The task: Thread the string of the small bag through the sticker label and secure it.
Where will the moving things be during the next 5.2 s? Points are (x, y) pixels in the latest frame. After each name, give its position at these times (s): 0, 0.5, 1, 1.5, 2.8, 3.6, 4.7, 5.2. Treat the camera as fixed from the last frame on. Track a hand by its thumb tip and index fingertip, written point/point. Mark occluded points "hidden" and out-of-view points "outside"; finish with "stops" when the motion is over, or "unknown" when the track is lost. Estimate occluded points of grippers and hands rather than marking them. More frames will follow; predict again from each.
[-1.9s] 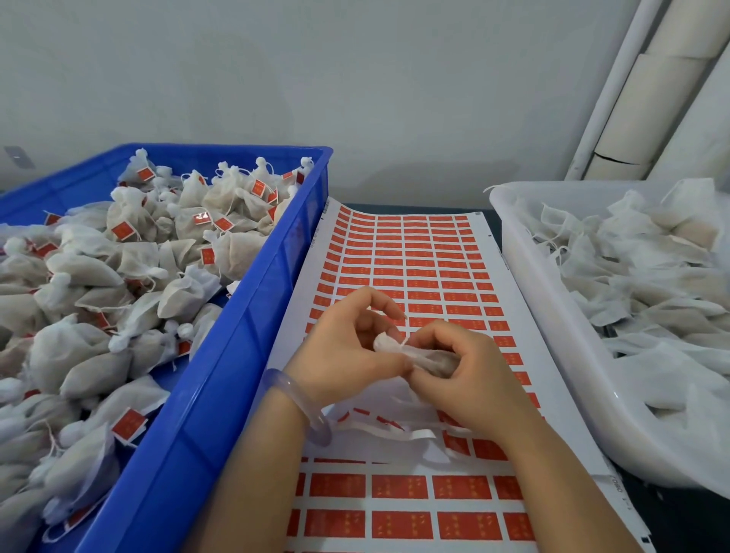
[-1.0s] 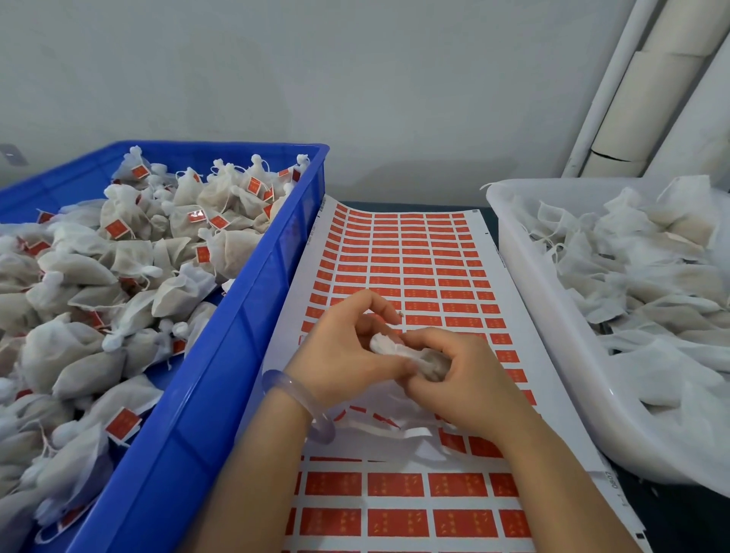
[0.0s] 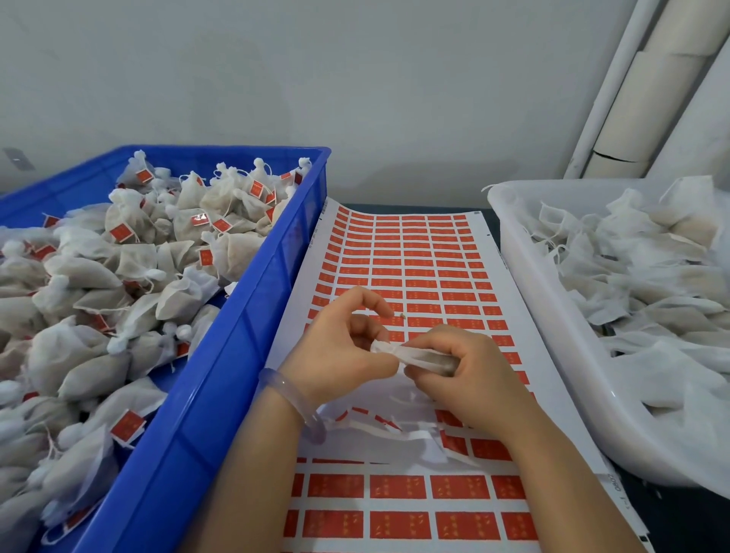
small white drawstring bag: (420, 359) (421, 372) (404, 385) (399, 381) (399, 383) (337, 329) (358, 340) (361, 343)
left hand: (400, 364)/(398, 315) (419, 354)/(408, 322) (408, 341)/(418, 336) (399, 333)/(407, 351) (422, 336)/(423, 355) (310, 268)/(315, 284) (347, 272)/(355, 280) (354, 274)/(363, 279)
right hand: (396, 363)/(394, 356) (403, 341)/(402, 336) (407, 323)/(401, 332) (423, 313)/(410, 319) (425, 326)/(418, 332) (458, 316)/(460, 315) (412, 353)/(424, 353) (421, 362)/(433, 360)

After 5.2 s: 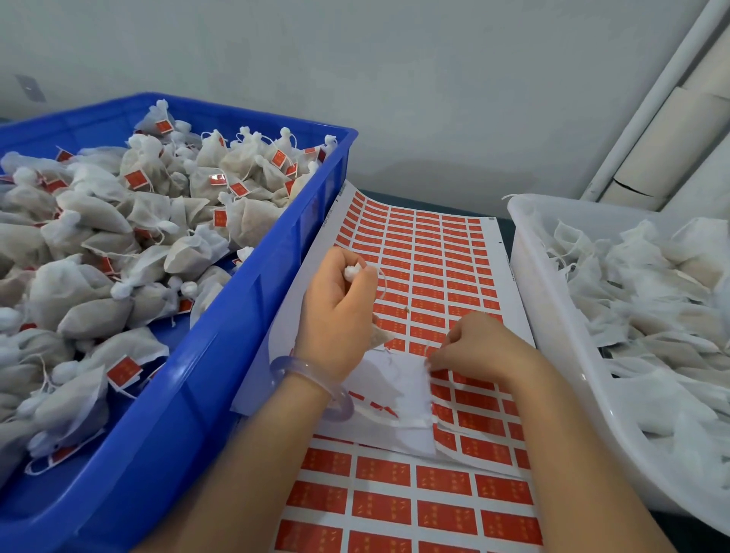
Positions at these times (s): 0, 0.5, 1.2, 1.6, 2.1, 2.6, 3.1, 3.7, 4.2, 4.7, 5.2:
small white drawstring bag: (370, 326) (373, 329) (379, 314) (387, 321) (409, 360) (420, 380) (414, 387) (413, 377) (413, 378) (408, 377) (406, 377)
left hand: (373, 257)/(381, 263) (378, 256)/(385, 263) (396, 289)/(399, 302) (408, 303)/(408, 313) (433, 352)/(440, 345) (453, 372)/(453, 377) (443, 382)/(445, 381) (425, 366)/(425, 343) (432, 372)/(437, 356) (423, 376)/(428, 374) (422, 377)/(429, 371)
right hand: (419, 356)/(432, 356) (419, 360)/(432, 349) (427, 342)/(429, 352) (452, 335)/(442, 349) (480, 339)/(461, 368) (468, 330)/(463, 344) (447, 354)/(444, 353) (432, 361)/(420, 353) (445, 357)/(444, 356) (430, 356)/(436, 360) (416, 353)/(436, 360)

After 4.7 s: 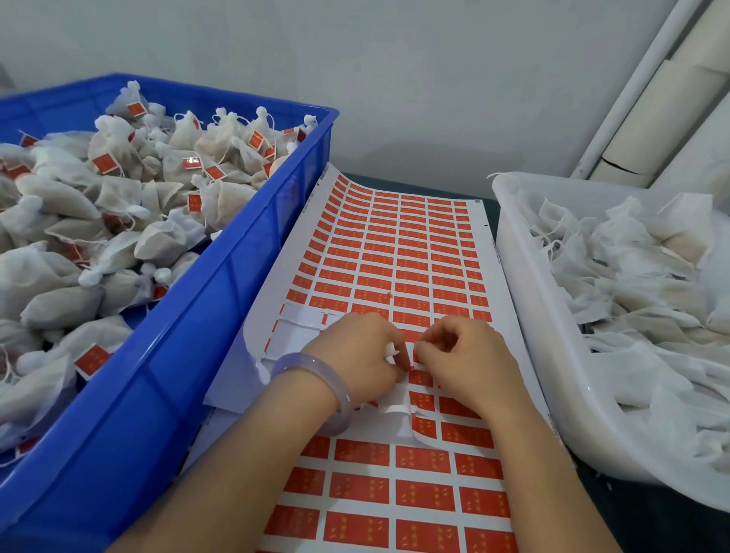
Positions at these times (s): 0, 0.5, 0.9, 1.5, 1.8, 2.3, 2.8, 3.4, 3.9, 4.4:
small white drawstring bag: (390, 359) (388, 359) (389, 359) (387, 357) (387, 356) (383, 345) (369, 344) (377, 361) (386, 368) (387, 372)
red sticker label: hidden hidden hidden (420, 359) (421, 359) (474, 322) (456, 289) (445, 283) (411, 307) (416, 310)
left hand: (405, 358)/(411, 355) (404, 358)/(412, 353) (404, 359)/(408, 358) (402, 357)/(412, 354) (406, 357)/(410, 355) (415, 348)/(418, 330) (381, 281)/(401, 287) (407, 312)/(430, 298) (422, 340)/(443, 279) (421, 345)/(450, 278)
right hand: (412, 337)/(417, 341) (399, 335)/(418, 342) (397, 339)/(420, 338) (409, 337)/(417, 333) (408, 335)/(408, 342) (480, 293)/(482, 289) (463, 280)/(458, 279) (457, 287)/(452, 273) (418, 301)/(415, 296) (417, 300)/(420, 299)

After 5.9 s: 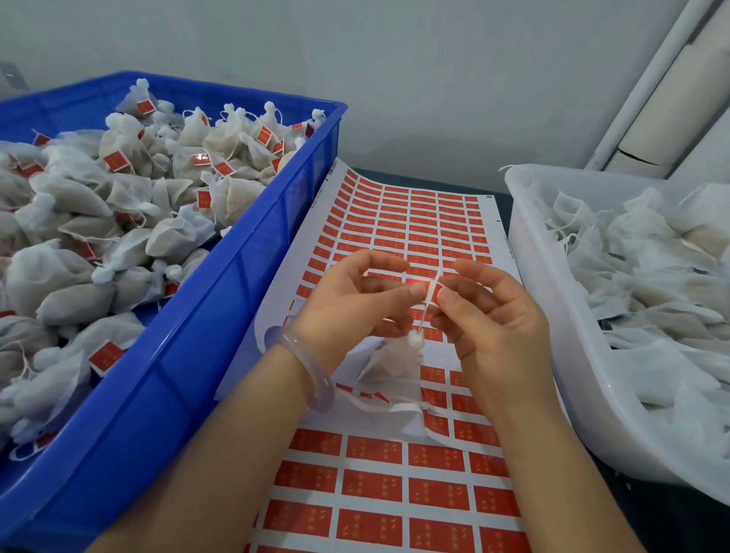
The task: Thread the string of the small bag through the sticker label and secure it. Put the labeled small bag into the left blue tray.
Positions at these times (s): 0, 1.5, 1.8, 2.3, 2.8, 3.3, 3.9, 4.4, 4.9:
small white drawstring bag: (394, 363) (394, 361) (393, 359) (395, 360) (397, 363) (394, 360) (362, 200) (214, 216) (214, 216)
red sticker label: (428, 292) (432, 291) (431, 288) (431, 288) (428, 290) (426, 285) (376, 169) (197, 190) (197, 190)
left hand: (425, 286)/(417, 268) (428, 286)/(440, 280) (427, 287)/(440, 279) (427, 280)/(434, 271) (427, 280)/(437, 273) (422, 270)/(429, 266) (319, 221)/(354, 224) (354, 227)/(375, 237) (365, 241)/(376, 245)
right hand: (446, 293)/(450, 263) (443, 285)/(470, 264) (444, 287)/(445, 269) (445, 290)/(438, 277) (437, 290)/(432, 287) (441, 289)/(431, 271) (351, 161)/(371, 142) (363, 142)/(366, 131) (558, 278)/(538, 260)

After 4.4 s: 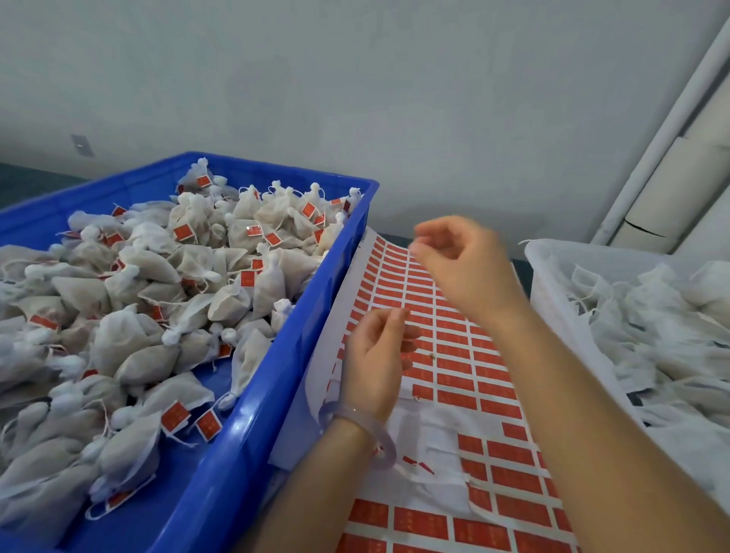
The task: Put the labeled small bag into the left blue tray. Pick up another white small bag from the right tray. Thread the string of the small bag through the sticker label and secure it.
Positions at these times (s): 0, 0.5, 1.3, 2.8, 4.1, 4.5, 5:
small white drawstring bag: hidden (632, 366) (528, 285) (444, 382) (444, 377) (457, 398) (448, 382)
left hand: (398, 302)/(415, 310) (407, 314)/(416, 317) (414, 304)/(428, 310) (441, 328)/(456, 336) (448, 346)/(456, 365) (460, 365)/(466, 377) (456, 338)/(460, 344)
right hand: (410, 233)/(413, 224) (585, 351)/(563, 332) (568, 228)/(531, 234) (498, 340)/(462, 347) (485, 356)/(451, 388) (461, 354)/(455, 363) (493, 355)/(477, 350)

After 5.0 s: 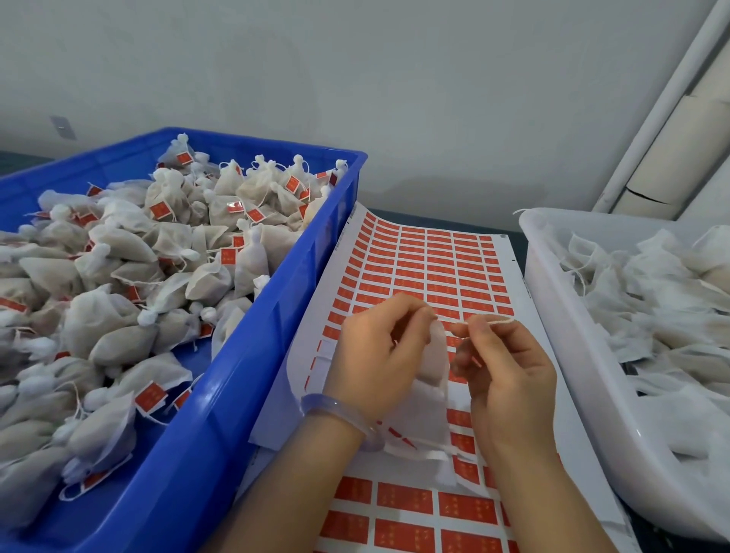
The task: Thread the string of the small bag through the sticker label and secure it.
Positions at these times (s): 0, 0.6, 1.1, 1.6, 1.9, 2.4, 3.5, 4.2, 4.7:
small white drawstring bag: (431, 353) (439, 353) (442, 365) (440, 369) (448, 362) (446, 356) (426, 378) (432, 372) (430, 363)
left hand: (439, 308)/(444, 315) (440, 354)/(450, 336) (437, 351)/(446, 332) (435, 334)/(446, 322) (434, 332)/(428, 333) (437, 328)/(446, 320) (421, 330)/(440, 338) (443, 322)/(456, 336) (444, 316)/(454, 321)
right hand: (477, 324)/(461, 320) (443, 331)/(438, 310) (448, 334)/(434, 340) (448, 334)/(431, 338) (458, 333)/(446, 343) (460, 327)/(454, 332) (449, 329)/(442, 331) (466, 327)/(439, 320) (445, 327)/(432, 319)

